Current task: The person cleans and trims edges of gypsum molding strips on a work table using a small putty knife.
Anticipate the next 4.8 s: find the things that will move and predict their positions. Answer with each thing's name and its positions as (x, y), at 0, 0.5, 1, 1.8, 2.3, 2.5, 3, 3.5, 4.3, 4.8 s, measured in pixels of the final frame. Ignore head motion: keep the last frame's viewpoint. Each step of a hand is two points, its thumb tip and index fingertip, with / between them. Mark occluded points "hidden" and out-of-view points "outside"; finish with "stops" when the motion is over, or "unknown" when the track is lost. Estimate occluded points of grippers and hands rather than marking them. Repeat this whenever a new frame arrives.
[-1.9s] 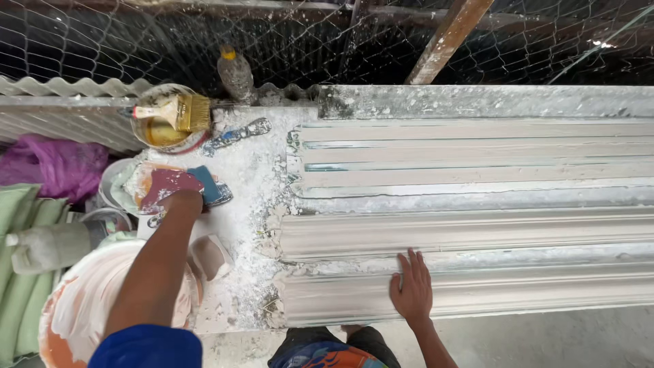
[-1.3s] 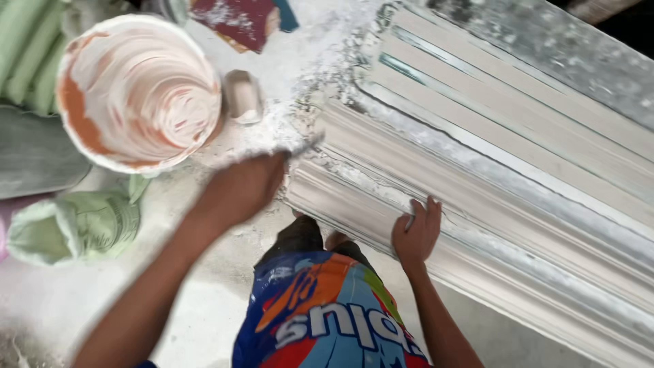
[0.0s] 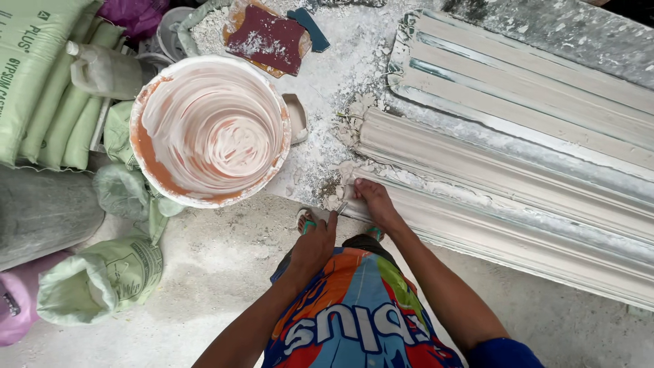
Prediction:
small putty knife with purple handle: (338, 210) (342, 199) (337, 194) (334, 204) (333, 209) (341, 194) (335, 194) (329, 194) (355, 155) (359, 148)
left hand: (327, 236)/(333, 212) (332, 228)/(336, 208) (326, 219)/(333, 201) (332, 223)/(336, 208) (352, 203)/(351, 192) (332, 212)/(335, 177) (346, 200)/(345, 187) (339, 192)/(342, 167) (347, 173)/(349, 158) (352, 166)/(352, 157)
right hand: (356, 178)/(357, 195) (363, 181)/(364, 170) (355, 186)/(365, 186) (370, 179)/(380, 197) (372, 178)/(381, 196) (371, 187)/(380, 204) (369, 189)/(379, 203) (371, 189)/(379, 203) (349, 134)/(355, 131) (362, 118)/(353, 124)

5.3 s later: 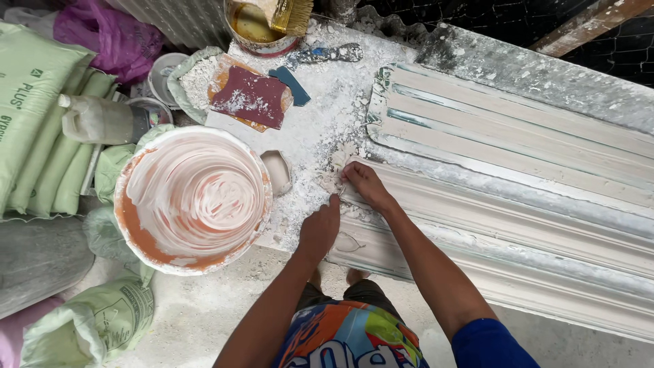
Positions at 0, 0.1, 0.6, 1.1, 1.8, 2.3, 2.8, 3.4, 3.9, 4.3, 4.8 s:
small putty knife with purple handle: (339, 192) (339, 195) (346, 189) (348, 184) (348, 184) (320, 202) (327, 218) (349, 169) (353, 170) (347, 174) (340, 178)
left hand: (331, 216)/(332, 202) (330, 221)/(331, 204) (342, 210)/(339, 200) (350, 206)/(345, 197) (342, 205)/(339, 195) (329, 204)/(336, 178) (353, 190)/(349, 181) (347, 195)/(344, 173) (343, 193)/(343, 172) (341, 197)/(341, 170) (332, 199)/(328, 176)
right hand: (344, 167)/(340, 173) (353, 165)/(350, 170) (365, 170)/(376, 172) (369, 174)/(363, 169) (371, 174)/(364, 170) (372, 175)/(364, 170) (373, 172)/(366, 166) (371, 174)/(366, 167) stops

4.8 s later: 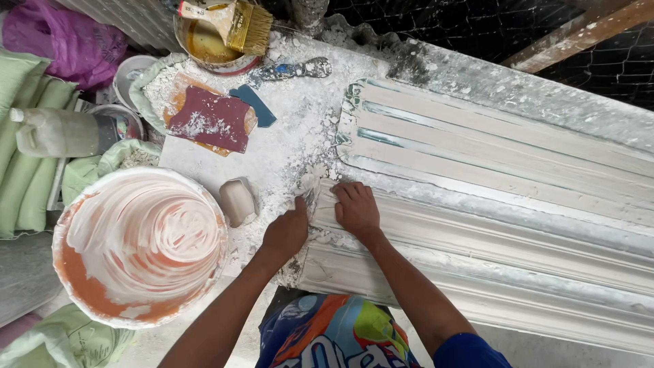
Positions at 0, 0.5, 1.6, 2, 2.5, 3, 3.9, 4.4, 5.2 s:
small putty knife with purple handle: (309, 200) hidden (314, 195) (316, 188) (318, 180) (312, 179) (372, 280) (421, 290) (417, 287)
left hand: (300, 224)/(297, 198) (322, 202)/(317, 189) (311, 210)/(307, 189) (322, 217)/(317, 199) (308, 206)/(314, 187) (309, 195)/(303, 176) (366, 282)/(369, 274) (402, 300)/(403, 281) (393, 279)/(395, 273)
right hand: (340, 200)/(334, 192) (342, 197)/(336, 188) (343, 199)/(336, 189) (344, 197)/(335, 188) (344, 199)/(337, 190) (343, 202)/(336, 192) (388, 319)/(378, 276) (440, 310)/(422, 285) (434, 304)/(414, 283)

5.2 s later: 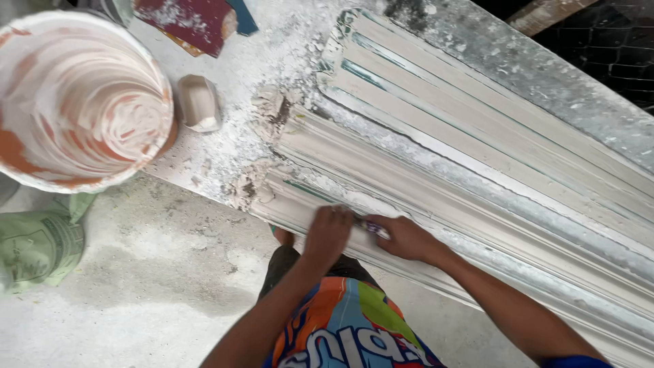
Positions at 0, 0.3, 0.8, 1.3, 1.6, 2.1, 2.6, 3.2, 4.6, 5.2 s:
small putty knife with purple handle: (366, 224) (305, 194) (313, 199) (313, 198) (300, 192) (342, 215) (338, 206) (527, 294) outside outside
left hand: (345, 220)/(349, 215) (283, 192)/(285, 187) (297, 197)/(297, 194) (295, 191)/(294, 188) (280, 199)/(283, 178) (322, 219)/(336, 211) (330, 201)/(342, 198) (520, 288)/(527, 285) outside outside
right hand: (379, 242)/(365, 221) (319, 208)/(306, 188) (327, 215)/(315, 194) (325, 213)/(313, 193) (311, 210)/(300, 184) (392, 278)/(414, 261) (461, 291)/(491, 307) (460, 300)/(499, 310) outside outside

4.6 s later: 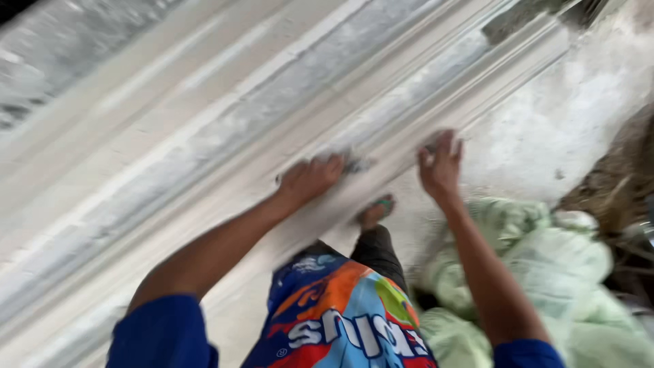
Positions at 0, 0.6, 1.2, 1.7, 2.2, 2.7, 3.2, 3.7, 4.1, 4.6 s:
small putty knife with purple handle: (345, 166) (433, 102) (494, 57) (504, 48) (567, 4) (632, 41) (620, 61) (631, 62) (632, 45) (602, 34)
left hand: (331, 169)/(336, 161) (426, 108)/(425, 104) (487, 63)/(488, 58) (500, 48)/(499, 44) (579, 12)/(561, 20) (528, 18)/(515, 11) (506, 27)/(491, 16) stops
right hand: (421, 150)/(446, 131) (534, 79)/(560, 50) (541, 59)/(552, 40) (537, 65)/(541, 56) (615, 16)/(597, 13) outside/(634, 45) (632, 71)/(619, 62) (647, 69)/(632, 62) (647, 52)/(632, 45) (610, 37)/(596, 33)

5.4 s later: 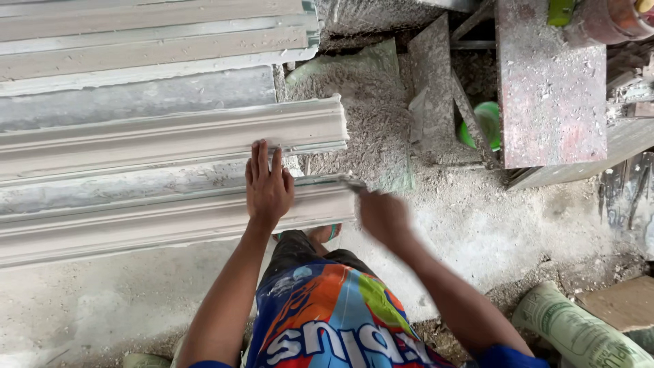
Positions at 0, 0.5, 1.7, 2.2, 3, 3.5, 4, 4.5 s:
small putty knife with purple handle: (358, 188) (390, 212) (365, 138) (380, 130) (361, 139) (375, 137) (364, 137) (370, 132)
left hand: (285, 171)/(279, 150) (286, 172)/(275, 143) (283, 172)/(276, 139) (282, 172)/(275, 138) (283, 173)/(275, 140) (283, 174)/(274, 142) (270, 71)/(265, 33) (279, 53)/(291, 30)
right hand: (367, 204)/(369, 196) (397, 228)/(395, 213) (370, 152)/(365, 139) (383, 140)/(379, 128) (368, 152)/(365, 142) (373, 154)/(373, 152) (354, 152)/(350, 154) (359, 149)/(359, 152)

